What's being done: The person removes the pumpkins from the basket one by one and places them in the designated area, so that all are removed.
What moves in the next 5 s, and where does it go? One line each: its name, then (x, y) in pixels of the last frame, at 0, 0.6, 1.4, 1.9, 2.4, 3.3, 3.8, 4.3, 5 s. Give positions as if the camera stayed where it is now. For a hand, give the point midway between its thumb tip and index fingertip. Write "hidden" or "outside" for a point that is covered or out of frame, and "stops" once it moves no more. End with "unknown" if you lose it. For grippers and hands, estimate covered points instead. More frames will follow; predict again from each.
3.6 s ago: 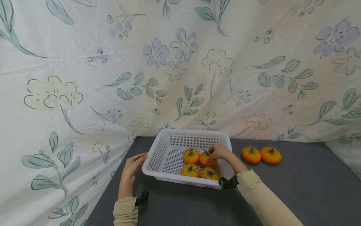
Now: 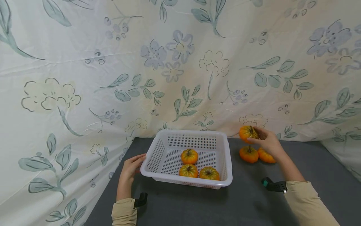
small orange pumpkin: (249, 134) (268, 135) (284, 147) (288, 153) (288, 156) stops
right hand: (252, 132) (274, 133) (289, 146) (295, 152) (294, 154) (289, 141) (271, 131) (258, 128) (240, 129)

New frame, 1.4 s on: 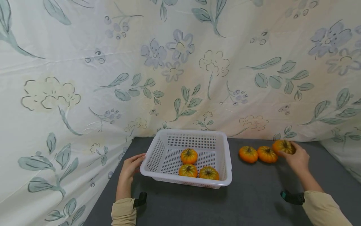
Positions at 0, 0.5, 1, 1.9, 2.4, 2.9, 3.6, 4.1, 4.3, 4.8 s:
small orange pumpkin: (283, 148) (287, 154) (288, 157) stops
right hand: (289, 147) (294, 153) (294, 155) (289, 141) (271, 131) (258, 128) (240, 130) (228, 135) (223, 138) (211, 149)

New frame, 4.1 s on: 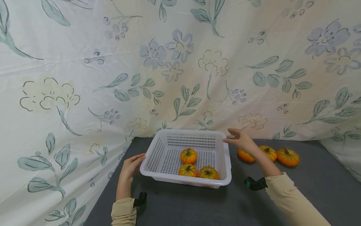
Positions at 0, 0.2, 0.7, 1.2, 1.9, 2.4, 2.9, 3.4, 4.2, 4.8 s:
small orange pumpkin: (209, 174) (209, 174) (209, 174) (209, 174) (208, 174) (207, 174) (208, 174) (207, 172) (208, 163) (212, 156)
right hand: (227, 135) (222, 138) (211, 148) (207, 160) (208, 171) (207, 172) (206, 173) (205, 170) (208, 160) (213, 153)

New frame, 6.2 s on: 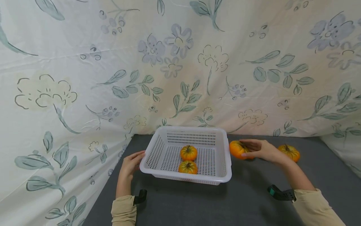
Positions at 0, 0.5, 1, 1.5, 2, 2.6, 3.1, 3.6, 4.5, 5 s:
small orange pumpkin: (239, 149) (244, 155) (249, 161) (251, 165) (251, 166) (251, 164) (250, 164) (253, 165) stops
right hand: (244, 147) (249, 154) (252, 159) (254, 164) (254, 164) (256, 165) (256, 162) (255, 153) (239, 140) (229, 136)

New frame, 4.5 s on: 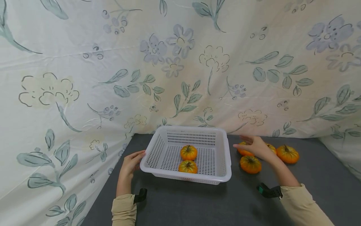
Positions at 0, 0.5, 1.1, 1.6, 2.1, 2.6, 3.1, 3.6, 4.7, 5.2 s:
right hand: (239, 140) (229, 136) (216, 138) (206, 141) (199, 148) (195, 155) (191, 159) (189, 162) (190, 167) (191, 166)

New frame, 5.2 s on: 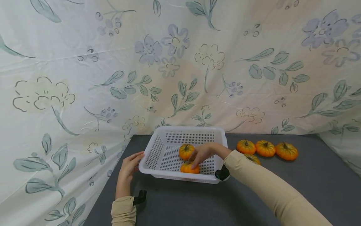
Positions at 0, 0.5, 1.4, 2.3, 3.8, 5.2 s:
small orange pumpkin: (190, 168) (191, 165) (196, 153) (207, 147) (241, 147) (268, 159)
right hand: (190, 165) (193, 161) (199, 150) (211, 144) (247, 144) (275, 156)

